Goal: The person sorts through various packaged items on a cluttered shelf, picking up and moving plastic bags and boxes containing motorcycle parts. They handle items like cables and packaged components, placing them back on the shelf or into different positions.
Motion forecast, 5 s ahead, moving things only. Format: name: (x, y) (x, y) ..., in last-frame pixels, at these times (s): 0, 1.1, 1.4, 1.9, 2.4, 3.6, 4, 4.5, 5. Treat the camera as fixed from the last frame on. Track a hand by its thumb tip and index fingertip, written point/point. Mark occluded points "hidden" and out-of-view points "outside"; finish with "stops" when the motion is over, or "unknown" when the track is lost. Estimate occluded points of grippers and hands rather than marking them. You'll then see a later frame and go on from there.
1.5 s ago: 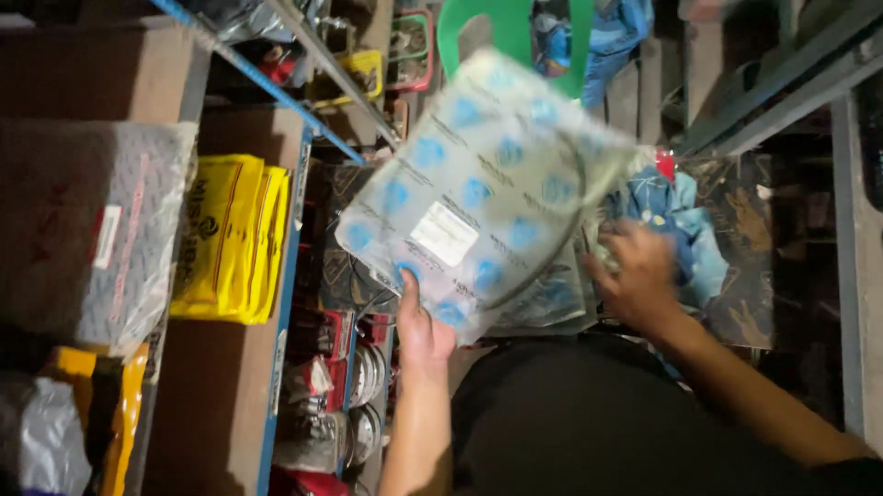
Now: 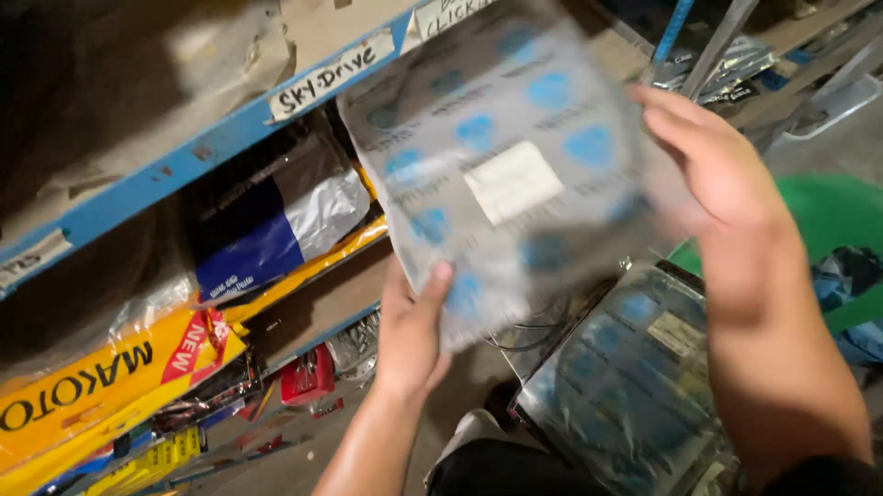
translucent cable bag with blue logos: (517, 172) (501, 162) (571, 163) stops
translucent cable bag with blue logos and yellowed label: (637, 389) (637, 389) (637, 389) (663, 427) (678, 429) (690, 454) (716, 493) outside (713, 490)
blue patterned rag: outside outside outside outside outside (607, 388) (747, 375) (725, 467) (750, 421)
left hand: (450, 284)/(432, 255) (499, 266)/(506, 236) (617, 362)/(625, 346) (604, 405)/(585, 379) (609, 421)/(597, 389) (627, 433)/(626, 410) (678, 478)/(679, 452) outside/(733, 478) (645, 444)/(645, 428)
right hand: (653, 139)/(634, 109) (558, 207)/(540, 184) (687, 387)/(695, 358) outside outside (631, 408)/(626, 394) (753, 393)/(778, 383) (755, 473)/(768, 463) (741, 430)/(764, 424)

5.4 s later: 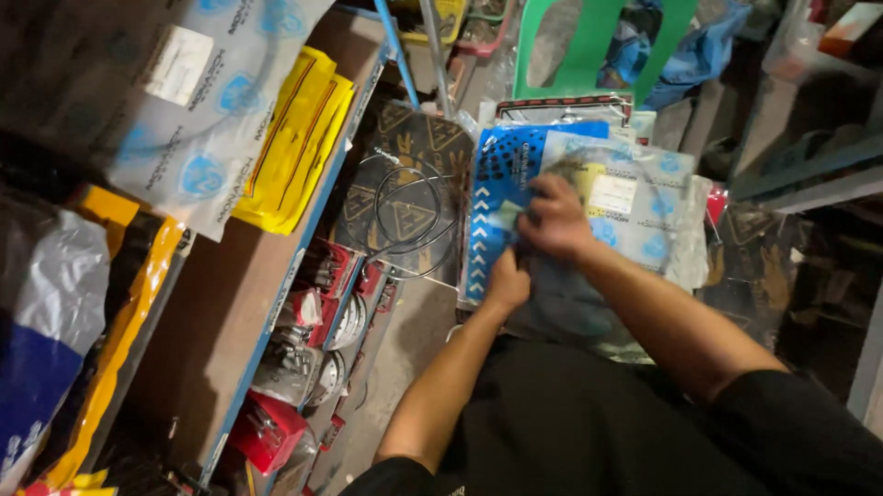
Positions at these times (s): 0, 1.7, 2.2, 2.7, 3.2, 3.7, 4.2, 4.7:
translucent cable bag with blue logos and yellowed label: (607, 241) (571, 211) (572, 209) (566, 213) (566, 222) (568, 224) (573, 219) (562, 197)
blue patterned rag: (538, 227) (571, 140) (495, 238) (511, 224) (570, 150) (466, 187) (560, 162) (674, 219)
left hand: (522, 266)/(523, 244) (539, 268)/(518, 253) (530, 273)/(522, 262) (523, 280)/(511, 265) (529, 273)/(506, 258) (525, 280)/(511, 265) (518, 275)/(504, 260) (528, 239)/(510, 231)
right hand: (520, 216)/(533, 216) (581, 145)/(576, 133) (479, 243)/(487, 236) (493, 230)/(504, 206) (561, 168)/(556, 145) (474, 210)/(467, 200) (538, 198)/(536, 183) (645, 241)/(640, 217)

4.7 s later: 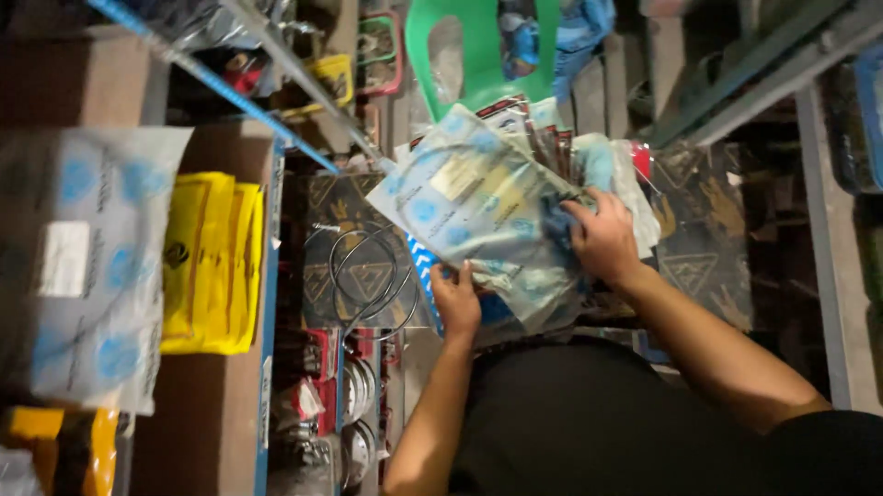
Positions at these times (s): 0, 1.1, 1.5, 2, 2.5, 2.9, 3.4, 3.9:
translucent cable bag with blue logos and yellowed label: (483, 214) (509, 222) (532, 254) (521, 239) stops
blue patterned rag: (579, 204) (489, 326) (460, 272) (453, 258) (506, 181) (508, 270) (463, 297) (491, 274)
left hand: (467, 263)/(450, 261) (481, 302)/(465, 279) (490, 321)/(477, 296) (475, 313)/(469, 295) (473, 295)/(453, 277) (473, 297)/(456, 281) stops
right hand: (573, 226)/(559, 206) (520, 339)/(498, 330) (465, 251)/(452, 253) (475, 293)/(458, 286) (502, 205)/(492, 184) (526, 284)/(526, 275) (498, 333)/(459, 304) (498, 287)/(495, 263)

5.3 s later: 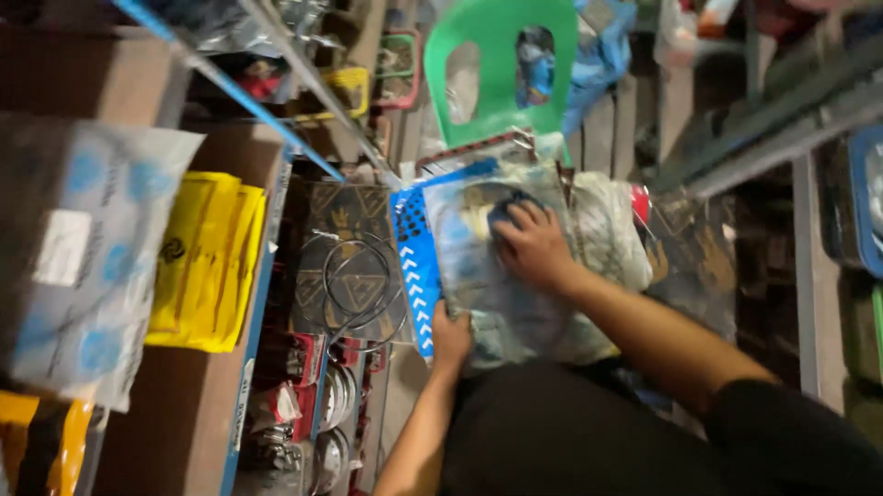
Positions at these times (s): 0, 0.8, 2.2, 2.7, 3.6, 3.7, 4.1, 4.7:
translucent cable bag with blue logos and yellowed label: (508, 262) (498, 277) (503, 268) (503, 266) (535, 256) (539, 261) (571, 257) (567, 253)
blue patterned rag: (510, 220) (506, 277) (498, 220) (481, 261) (524, 249) (544, 221) (463, 269) (481, 238)
left hand: (468, 317)/(457, 307) (462, 314)/(450, 309) (478, 319)/(469, 315) (464, 302)/(463, 309) (442, 252)/(439, 240) (451, 263)/(445, 255) (465, 316)/(464, 306) (463, 312)/(445, 301)
right hand: (500, 253)/(495, 232) (498, 309)/(492, 286) (489, 261)/(479, 241) (479, 298)/(465, 278) (517, 277)/(505, 261) (533, 249)/(527, 225) (461, 297)/(444, 282) (475, 250)/(466, 234)

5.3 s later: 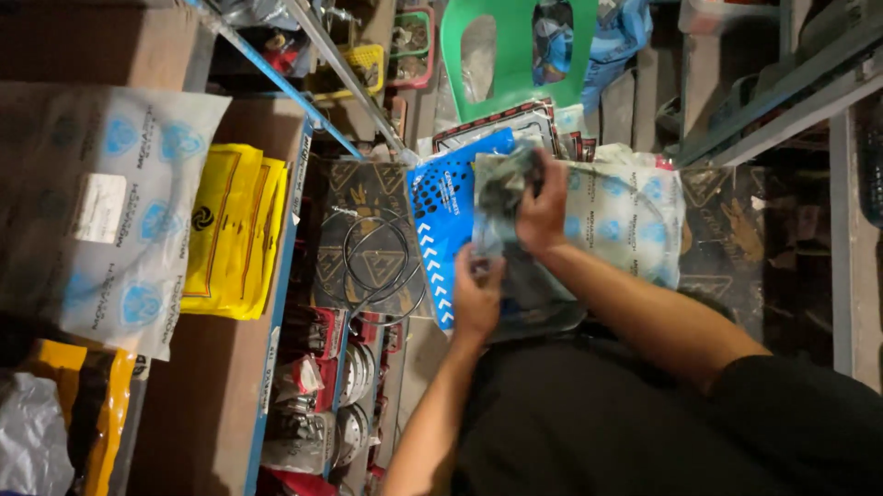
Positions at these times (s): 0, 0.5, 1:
blue patterned rag: (513, 190) (496, 242) (637, 199)
left hand: (498, 259)/(472, 248) (494, 243)/(490, 229) (496, 234)/(461, 222)
right hand: (525, 181)/(528, 150) (501, 251)/(498, 226) (613, 207)/(637, 183)

